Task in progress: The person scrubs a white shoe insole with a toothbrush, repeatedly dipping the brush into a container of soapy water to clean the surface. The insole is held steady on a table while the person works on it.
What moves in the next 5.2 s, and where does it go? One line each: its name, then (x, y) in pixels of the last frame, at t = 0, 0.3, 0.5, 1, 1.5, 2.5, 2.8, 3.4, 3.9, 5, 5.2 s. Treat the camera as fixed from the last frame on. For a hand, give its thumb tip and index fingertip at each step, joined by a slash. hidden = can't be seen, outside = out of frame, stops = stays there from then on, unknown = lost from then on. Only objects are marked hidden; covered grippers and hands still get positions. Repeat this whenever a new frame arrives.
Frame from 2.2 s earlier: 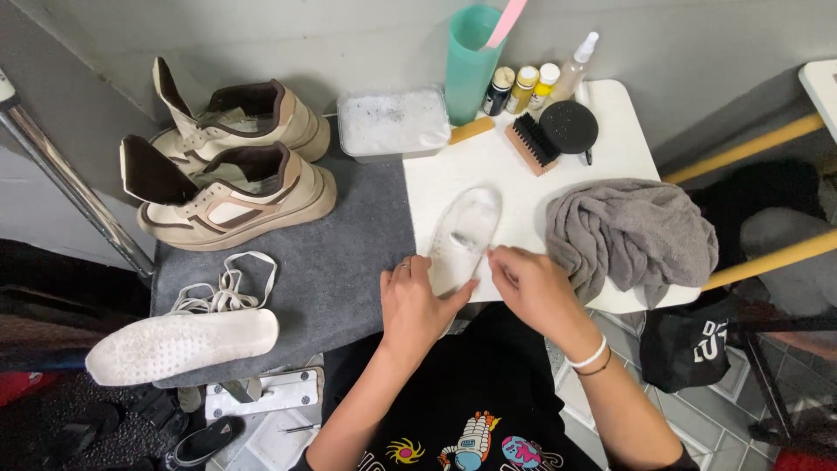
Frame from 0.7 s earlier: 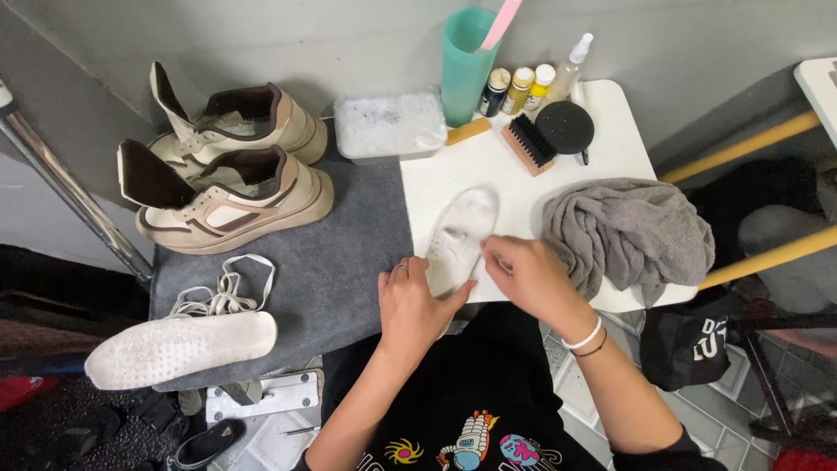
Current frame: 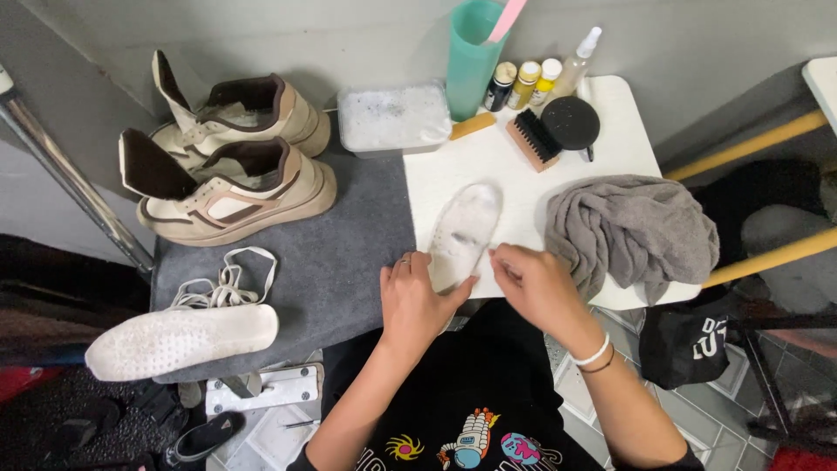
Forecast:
white shoe insole: (462, 238) (461, 238) (461, 239) (462, 239) (460, 246) (459, 246) (457, 249) (457, 245) (446, 267) stops
white toothbrush: (490, 251) (501, 250) (515, 236) (491, 273) (500, 245) (468, 273) (494, 223) (464, 263) (416, 152) (411, 177) (421, 176)
left hand: (470, 282)/(429, 266) (469, 282)/(428, 265) (469, 282)/(428, 267) (470, 284)/(428, 264) (462, 297)/(425, 266) (460, 296)/(427, 271) (461, 297)/(428, 275) (462, 296)/(430, 276) (459, 299)/(426, 279) (455, 299)/(425, 287) (455, 299)/(424, 286)
right hand: (497, 268)/(498, 276) (510, 262)/(499, 266) (519, 250)/(518, 255) (498, 279)/(495, 284) (505, 261)/(502, 272) (474, 283)/(470, 287) (502, 237)/(498, 238) (471, 267)/(468, 273) (429, 174)/(418, 154) (417, 196)/(417, 187) (430, 197)/(431, 187)

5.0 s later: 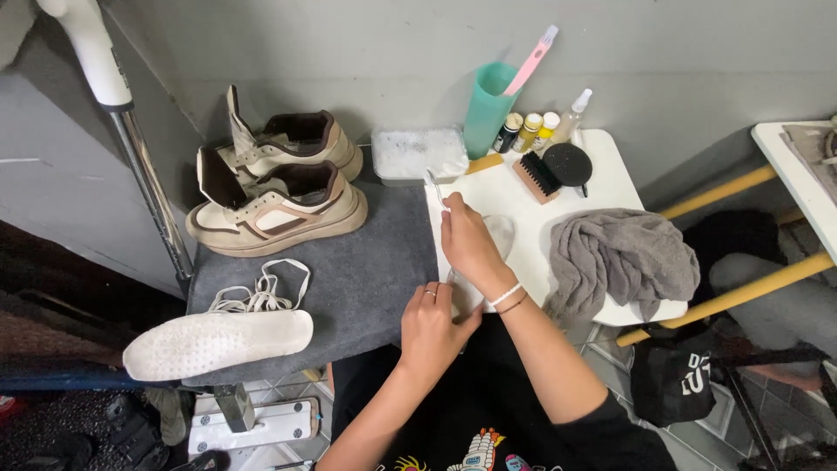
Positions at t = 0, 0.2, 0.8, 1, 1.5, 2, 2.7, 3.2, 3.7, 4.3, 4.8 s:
white shoe insole: (464, 288) (466, 284) (494, 239) (492, 239) (476, 259) (459, 254) (462, 243) (462, 248) (465, 251) (471, 251) (474, 251)
white toothbrush: (441, 199) (451, 197) (439, 200) (461, 206) (533, 232) (535, 227) (533, 224) (499, 143) (435, 139) (517, 218) (507, 233)
left hand: (477, 310)/(449, 297) (477, 309)/(449, 296) (482, 297)/(452, 290) (483, 300)/(453, 287) (482, 305)/(441, 267) (463, 299)/(436, 268) (471, 288)/(440, 249) (473, 286)/(434, 245) (482, 286)/(440, 241) (477, 291)/(443, 252) (481, 291)/(445, 252)
right hand: (446, 215)/(444, 208) (459, 215)/(458, 208) (447, 214)/(439, 200) (469, 223)/(458, 207) (539, 248)/(530, 235) (538, 244)/(535, 231) (537, 243)/(530, 233) (501, 146)/(488, 135) (454, 140)/(437, 145) (529, 229)/(515, 218) (515, 246)/(505, 243)

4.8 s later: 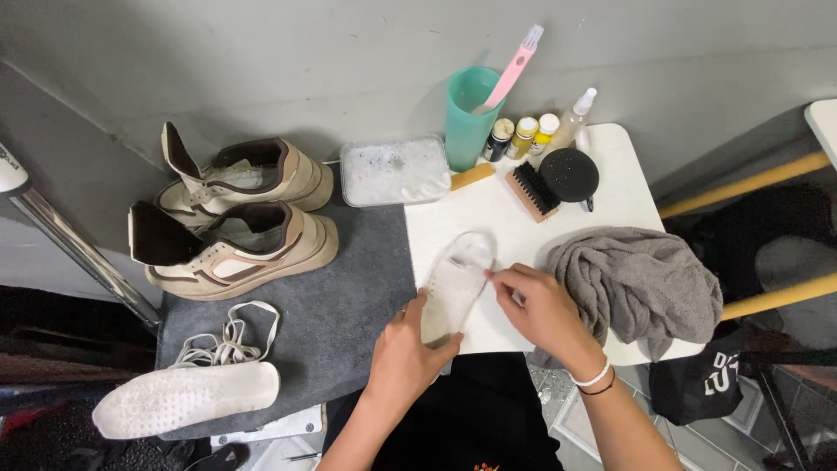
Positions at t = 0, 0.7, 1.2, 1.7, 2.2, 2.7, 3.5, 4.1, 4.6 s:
white toothbrush: (488, 272) (498, 275) (510, 270) (515, 263) (505, 268) (514, 257) (510, 265) (515, 269) (512, 262)
right hand: (497, 289)/(486, 283) (507, 290)/(498, 291) (520, 289)/(514, 294) (524, 280)/(514, 273) (512, 285)/(510, 291) (520, 274)/(510, 266) (518, 281)/(512, 287) (523, 287)/(521, 295) (516, 280)/(511, 283)

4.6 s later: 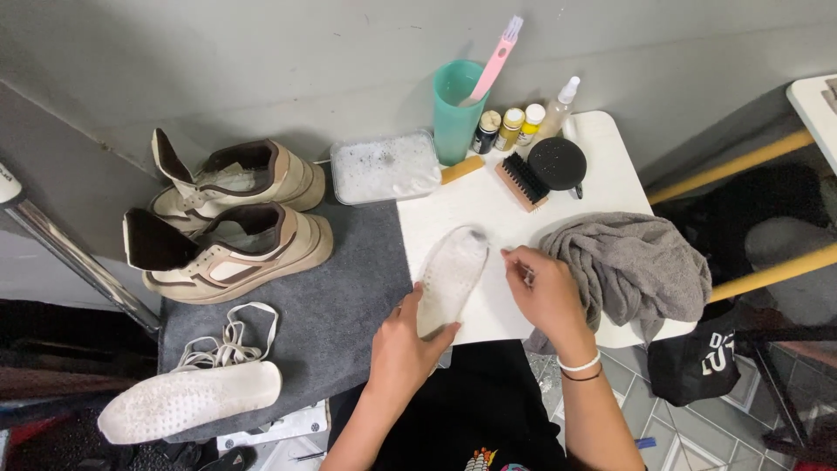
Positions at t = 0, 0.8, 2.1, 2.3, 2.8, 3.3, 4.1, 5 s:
white toothbrush: (505, 251) (504, 255) (502, 268) (496, 256) (512, 248) (501, 259) (477, 266) (490, 263)
right hand: (510, 269)/(505, 272) (510, 270)/(499, 263) (511, 286)/(500, 274) (502, 274)/(492, 264) (522, 266)/(510, 254) (506, 282)/(497, 274) (479, 280)/(473, 279) (495, 283)/(485, 268)

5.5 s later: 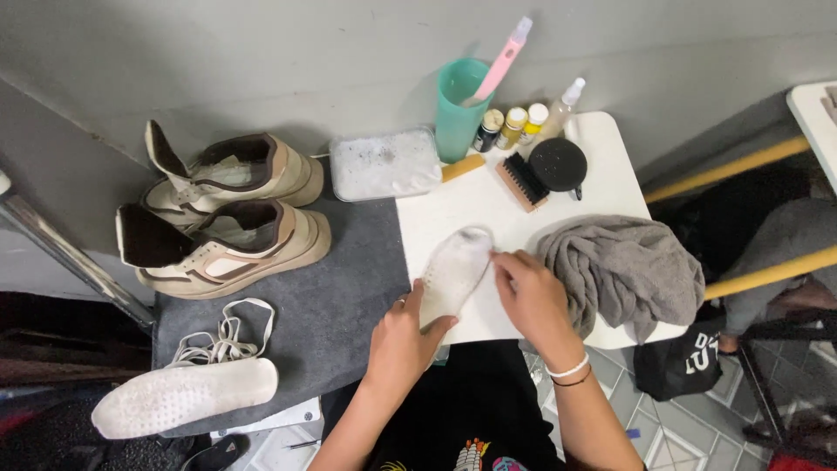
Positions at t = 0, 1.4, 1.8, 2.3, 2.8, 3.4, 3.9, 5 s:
white toothbrush: (493, 254) (509, 268) (511, 256) (496, 270) (499, 260) (493, 272) (492, 277) (502, 271)
right hand: (498, 270)/(489, 259) (515, 282)/(507, 279) (517, 272)/(513, 265) (503, 289)/(495, 278) (506, 276)/(500, 269) (500, 290)/(492, 287) (502, 293)/(495, 289) (510, 284)/(503, 292)

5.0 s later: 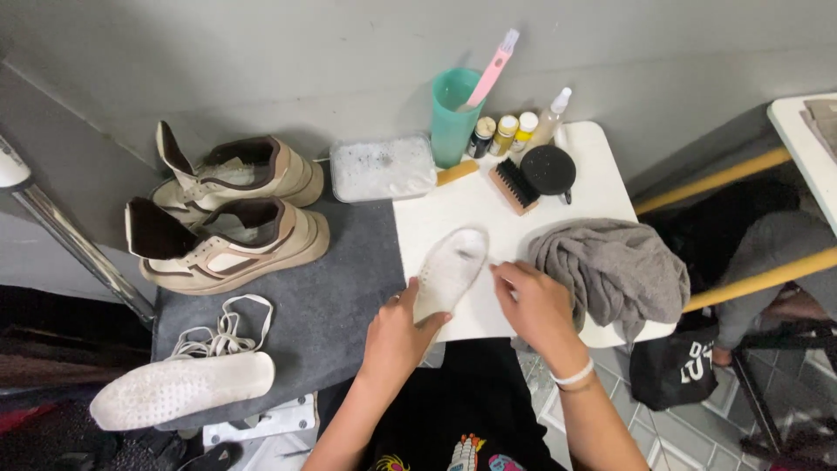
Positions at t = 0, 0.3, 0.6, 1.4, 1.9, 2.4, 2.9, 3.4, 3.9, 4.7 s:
white toothbrush: (492, 267) (491, 262) (492, 259) (505, 261) (490, 264) (500, 241) (494, 252) (477, 261) (476, 262) (496, 258)
right hand: (500, 280)/(492, 287) (500, 276)/(494, 282) (497, 275)/(491, 280) (507, 273)/(506, 278) (495, 274)/(490, 281) (507, 253)/(501, 257) (499, 264)/(496, 268) (482, 274)/(478, 278) (482, 274)/(474, 281) (500, 270)/(496, 276)

